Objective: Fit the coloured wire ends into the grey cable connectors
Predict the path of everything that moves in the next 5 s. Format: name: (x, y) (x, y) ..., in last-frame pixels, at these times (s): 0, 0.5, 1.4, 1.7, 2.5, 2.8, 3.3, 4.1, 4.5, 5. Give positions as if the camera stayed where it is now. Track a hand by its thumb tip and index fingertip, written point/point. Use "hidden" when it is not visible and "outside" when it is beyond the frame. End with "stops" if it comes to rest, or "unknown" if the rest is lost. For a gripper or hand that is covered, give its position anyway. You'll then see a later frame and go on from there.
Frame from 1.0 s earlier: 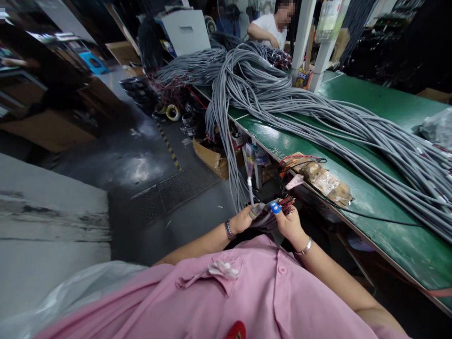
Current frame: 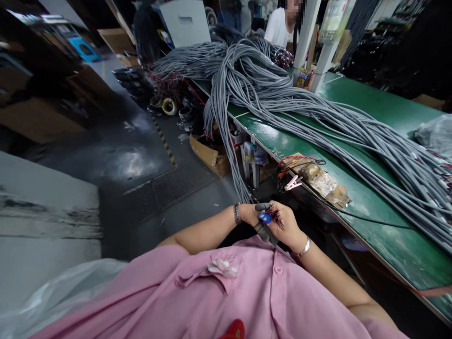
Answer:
bundle of grey cables with coloured wire ends: (266, 217) (254, 197) (255, 197) (260, 198) (260, 198) (260, 201) (261, 200) (254, 194) stops
left hand: (260, 241)/(280, 228) (266, 206)/(264, 211) (268, 200)/(267, 201) (276, 201)/(272, 208) (278, 204)/(274, 207) (277, 205)/(273, 208) (278, 205)/(272, 211) (271, 198)/(269, 201) stops
right hand: (263, 216)/(261, 215) (269, 205)/(267, 199) (271, 203)/(268, 205) (279, 204)/(277, 200) (282, 202)/(279, 200) (276, 202)/(278, 203) (277, 201)/(277, 201) (278, 198)/(276, 198) (280, 199)/(281, 203) (282, 200)/(284, 204)

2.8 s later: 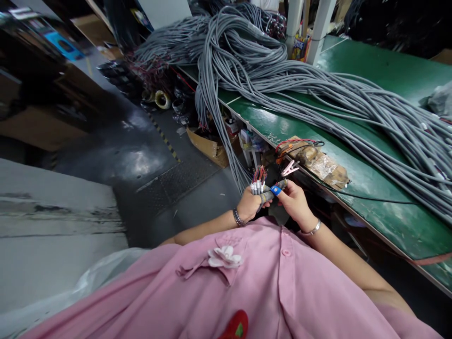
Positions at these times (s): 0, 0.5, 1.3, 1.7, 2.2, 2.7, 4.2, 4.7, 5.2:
bundle of grey cables with coloured wire ends: (257, 189) (258, 189) (251, 183) (251, 184) (251, 185) (255, 187) (265, 175) stops
left hand: (275, 193)/(271, 195) (275, 193)/(270, 198) (268, 185)/(267, 189) (268, 186)/(267, 190) (269, 187)/(267, 191) (271, 191)/(268, 194) (280, 184)/(276, 188) stops
right hand: (273, 189)/(276, 190) (273, 189)/(274, 189) (275, 185)/(274, 185) (277, 186)/(279, 190) (280, 186)/(282, 191) (274, 186)/(278, 180) (303, 163)/(288, 170) (300, 166)/(290, 169) (297, 165)/(290, 169)

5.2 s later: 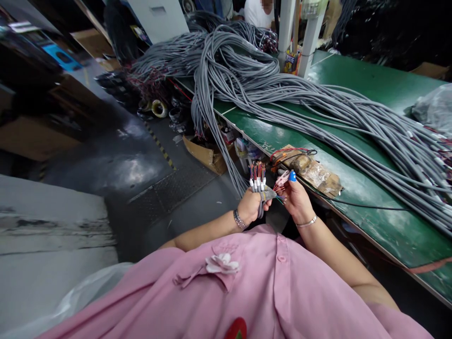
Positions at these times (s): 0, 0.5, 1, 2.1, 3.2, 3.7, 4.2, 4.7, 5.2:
bundle of grey cables with coloured wire ends: (258, 186) (253, 189) (256, 187) (254, 187) (253, 185) (252, 191) (261, 200) (255, 196) (247, 191)
left hand: (274, 191)/(271, 197) (271, 195)/(268, 198) (273, 191)/(271, 195) (273, 189)/(271, 192) (271, 188)/(269, 190) (270, 193)/(268, 197) (279, 209)/(272, 212) (272, 199)/(270, 201) (264, 193)/(263, 195)
right hand: (290, 174)/(284, 178) (295, 174)/(285, 177) (291, 175)/(285, 178) (290, 173)/(283, 177) (292, 173)/(284, 178) (285, 182)/(276, 187) (274, 198)/(272, 200) (274, 198)/(275, 199) (270, 193)/(272, 195)

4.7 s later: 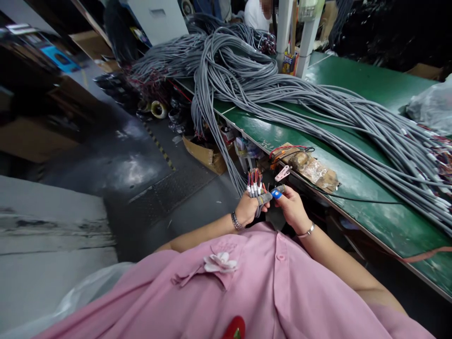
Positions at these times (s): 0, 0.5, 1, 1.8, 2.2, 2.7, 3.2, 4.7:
bundle of grey cables with coloured wire ends: (255, 191) (247, 186) (249, 186) (249, 188) (249, 189) (250, 189) (249, 190) (255, 181)
left hand: (272, 194)/(270, 197) (264, 188)/(263, 191) (265, 189)/(264, 193) (265, 191)/(263, 195) (266, 192)/(264, 197) (266, 194)/(264, 198) (265, 195)/(263, 199) (272, 186)/(271, 189)
right hand: (273, 193)/(275, 194) (270, 188)/(271, 190) (273, 184)/(272, 187) (274, 188)/(272, 186) (272, 191)/(270, 186) (271, 192)/(270, 190) (272, 193)/(270, 189) (289, 171)/(282, 178)

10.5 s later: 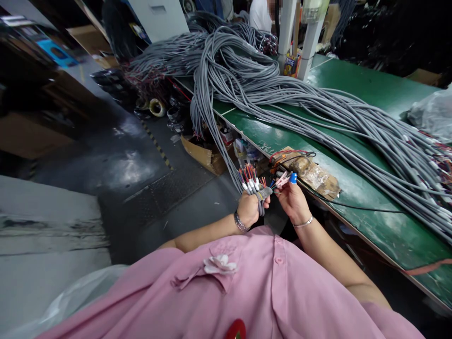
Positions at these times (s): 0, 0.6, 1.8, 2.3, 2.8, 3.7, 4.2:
bundle of grey cables with coloured wire ends: (251, 186) (244, 186) (257, 195) (258, 197) (258, 199) (246, 193) (237, 185)
right hand: (291, 175)/(284, 179) (292, 177)/(282, 180) (297, 176)/(286, 181) (294, 177)/(284, 180) (290, 175)/(286, 179) (297, 179)/(286, 184) (289, 188)/(284, 193)

